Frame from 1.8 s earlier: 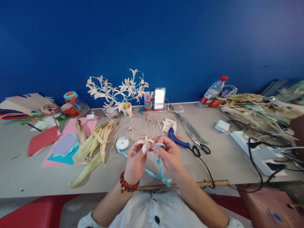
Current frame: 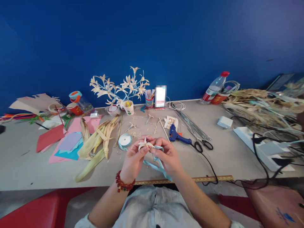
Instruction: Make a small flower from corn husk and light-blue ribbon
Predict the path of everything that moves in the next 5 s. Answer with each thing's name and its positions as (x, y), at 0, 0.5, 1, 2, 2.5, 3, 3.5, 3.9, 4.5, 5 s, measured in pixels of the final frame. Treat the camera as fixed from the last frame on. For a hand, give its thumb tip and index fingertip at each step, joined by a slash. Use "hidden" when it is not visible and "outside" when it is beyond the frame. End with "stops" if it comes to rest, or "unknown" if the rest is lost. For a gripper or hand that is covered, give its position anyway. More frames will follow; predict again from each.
small corn husk flower: (146, 145) (143, 132) (144, 129) (146, 130) stops
light-blue ribbon strip: (160, 168) (163, 170) (161, 160) (161, 158) (160, 154) (160, 152) stops
left hand: (148, 147)/(148, 145) (146, 136)/(144, 131) (147, 131)/(146, 131) (149, 133)/(149, 133) stops
right hand: (152, 150)/(158, 153) (149, 136)/(154, 140) (150, 132)/(152, 135) (151, 135)/(153, 137) stops

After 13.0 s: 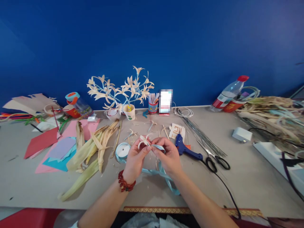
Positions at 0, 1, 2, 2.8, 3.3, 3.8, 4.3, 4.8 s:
left hand: (150, 146)/(148, 141) (148, 145)/(147, 145) (147, 143)/(147, 144) (151, 145)/(150, 145) (153, 147)/(152, 149) (152, 149)/(151, 150) (150, 149)/(149, 150) (148, 147)/(146, 146)
right hand: (152, 147)/(158, 150) (151, 149)/(158, 149) (155, 146)/(158, 146) (153, 145)/(159, 151) (153, 151)/(158, 149) (151, 152)/(156, 153) (150, 152)/(151, 153) (150, 150)/(151, 151)

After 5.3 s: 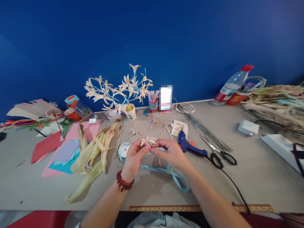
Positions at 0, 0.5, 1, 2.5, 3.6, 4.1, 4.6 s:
light-blue ribbon strip: (170, 171) (168, 178) (168, 171) (168, 178) (169, 173) (168, 178) (169, 171)

